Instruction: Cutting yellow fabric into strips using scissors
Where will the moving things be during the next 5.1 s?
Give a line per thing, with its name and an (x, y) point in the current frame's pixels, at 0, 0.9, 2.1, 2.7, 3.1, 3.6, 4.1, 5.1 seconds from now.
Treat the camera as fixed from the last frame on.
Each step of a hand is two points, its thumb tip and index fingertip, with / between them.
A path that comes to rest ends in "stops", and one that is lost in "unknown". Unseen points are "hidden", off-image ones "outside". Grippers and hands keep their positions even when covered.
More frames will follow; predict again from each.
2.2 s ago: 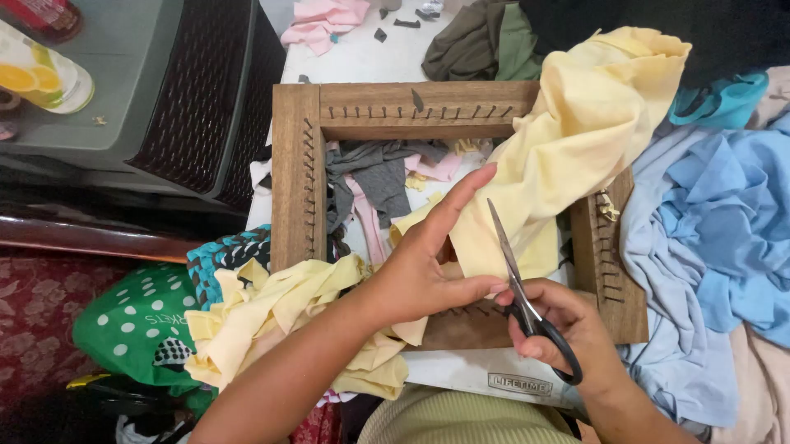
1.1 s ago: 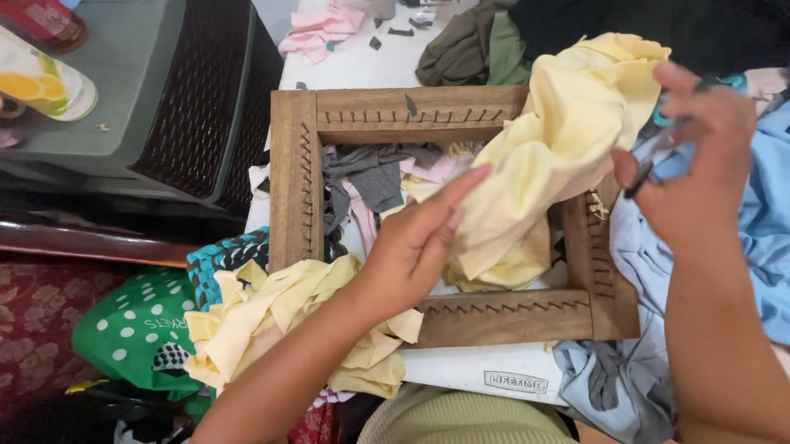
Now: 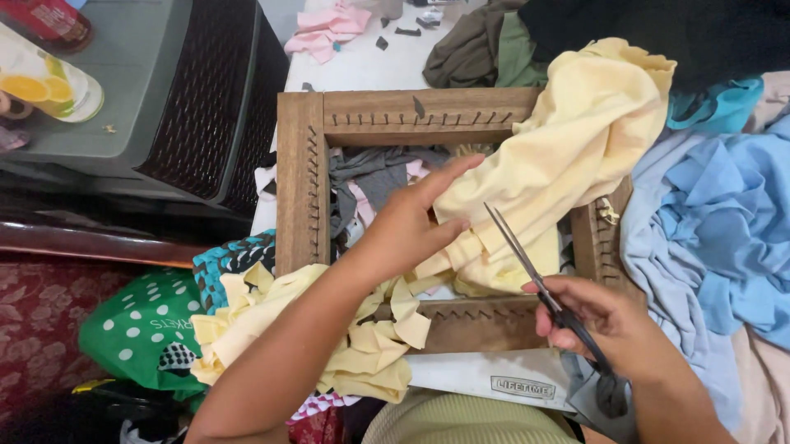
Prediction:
black-handled scissors: (552, 302) (534, 297) (524, 281) stops
left hand: (462, 225)/(478, 159) (484, 235)/(482, 145) (489, 243)/(477, 136) (486, 243)/(470, 136) (491, 256)/(482, 145) (492, 246)/(481, 144) (491, 240)/(487, 158) (499, 256)/(492, 154)
right hand: (552, 336)/(530, 291) (553, 334)/(510, 299) (535, 319)/(503, 276) (535, 324)/(507, 279) (535, 325)/(506, 277) (532, 323)/(509, 277) (529, 325)/(503, 281) (534, 324)/(502, 278)

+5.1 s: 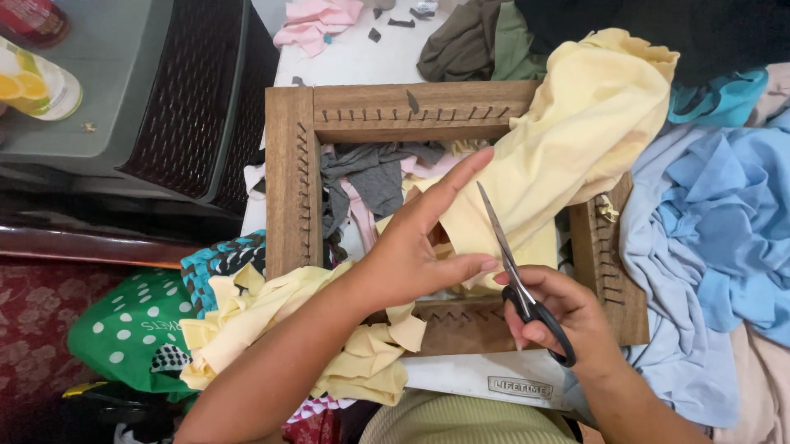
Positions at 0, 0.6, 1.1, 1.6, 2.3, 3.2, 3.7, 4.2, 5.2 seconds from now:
left hand: (495, 261)/(487, 154) (482, 235)/(485, 169) (483, 244)/(485, 166) (480, 240)/(465, 142) (484, 257)/(474, 148) (488, 264)/(478, 148) (482, 250)/(480, 156) (491, 254)/(474, 147) (482, 242)/(482, 159)

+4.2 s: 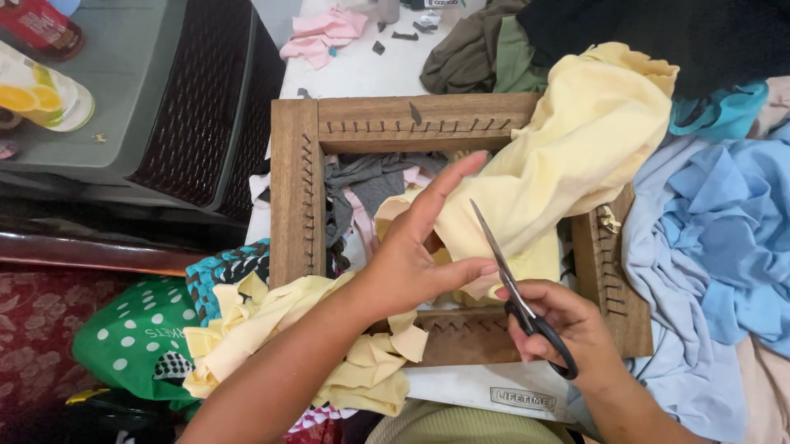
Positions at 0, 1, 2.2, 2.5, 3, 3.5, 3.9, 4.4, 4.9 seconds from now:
left hand: (495, 266)/(477, 160) (486, 254)/(485, 172) (491, 276)/(486, 162) (499, 289)/(493, 170) (492, 264)/(485, 165) (486, 260)/(488, 179) (490, 267)/(483, 167) (492, 281)/(487, 167) (495, 279)/(485, 166)

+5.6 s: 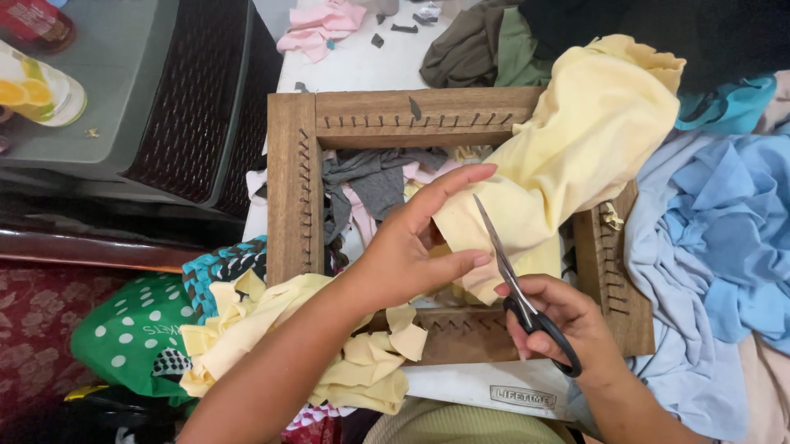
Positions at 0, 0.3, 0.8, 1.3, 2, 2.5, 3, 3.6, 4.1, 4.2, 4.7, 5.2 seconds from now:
left hand: (485, 256)/(488, 172) (486, 254)/(479, 160) (493, 275)/(484, 159) (487, 263)/(484, 156) (493, 265)/(486, 162) (493, 263)/(477, 152) (505, 290)/(483, 156) (479, 241)/(479, 160) (490, 258)/(487, 163) (490, 259)/(478, 155) (485, 266)/(473, 148) (495, 272)/(480, 152)

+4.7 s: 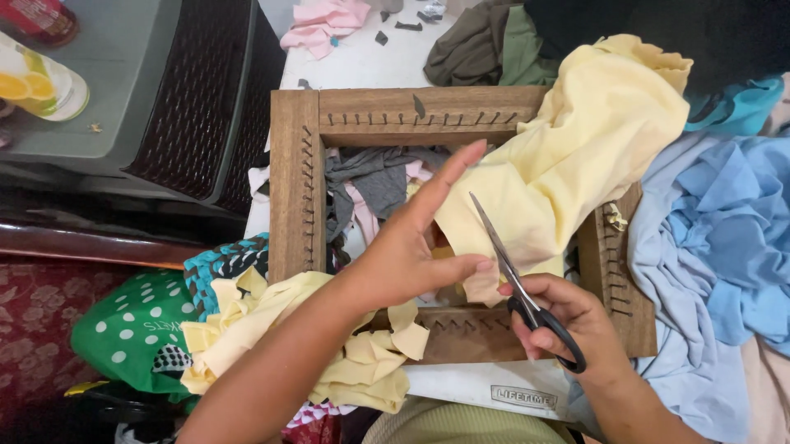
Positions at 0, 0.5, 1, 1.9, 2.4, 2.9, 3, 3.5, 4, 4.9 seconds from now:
black-handled scissors: (518, 291) (518, 291) (516, 294) (521, 295) (519, 292) (517, 291) (532, 306) (569, 153) outside (567, 281)
large yellow fabric piece: (579, 152) (580, 151) (579, 151) (582, 150) (578, 148) (577, 150) (570, 154) (568, 178) (564, 91) (585, 145)
left hand: (488, 265)/(477, 146) (498, 271)/(484, 150) (481, 238)/(484, 164) (494, 258)/(484, 152) (492, 260)/(482, 150) (491, 266)/(478, 148) (477, 252)/(457, 131) (493, 301)/(520, 186) (510, 193)/outside (472, 226)/(480, 152)
right hand: (537, 339)/(504, 292) (536, 338)/(512, 289) (534, 340)/(513, 288) (539, 343)/(505, 294) (538, 340)/(514, 287) (531, 339)/(503, 293) (540, 357)/(513, 304) (608, 195)/(577, 130) outside (578, 317)/(559, 271)

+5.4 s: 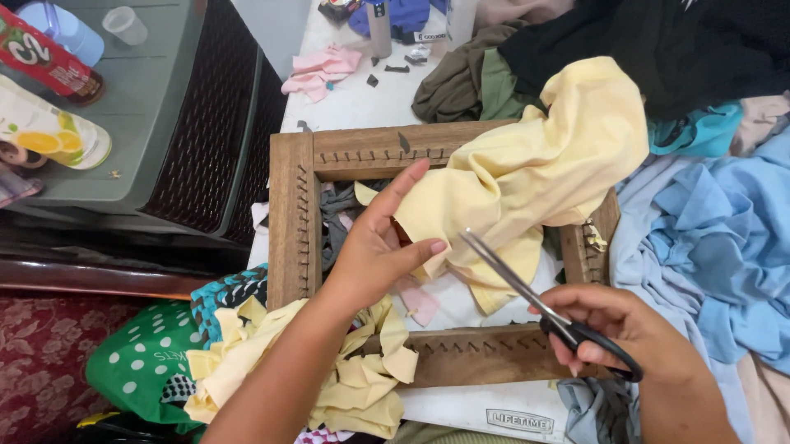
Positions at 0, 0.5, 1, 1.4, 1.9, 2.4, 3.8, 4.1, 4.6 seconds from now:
black-handled scissors: (552, 317) (541, 320) (510, 310) (508, 311) (505, 316) stops
left hand: (443, 242)/(424, 166) (446, 254)/(432, 171) (467, 271)/(445, 182) (467, 271)/(454, 189) (464, 276)/(454, 190) (469, 281)/(452, 189) (466, 272)/(453, 190) (461, 270)/(447, 183) (470, 284)/(458, 193)
right hand: (583, 351)/(539, 306) (572, 352)/(530, 316) (528, 348)/(500, 305) (519, 356)/(504, 304) (519, 359)/(497, 310) (525, 353)/(492, 309) stops

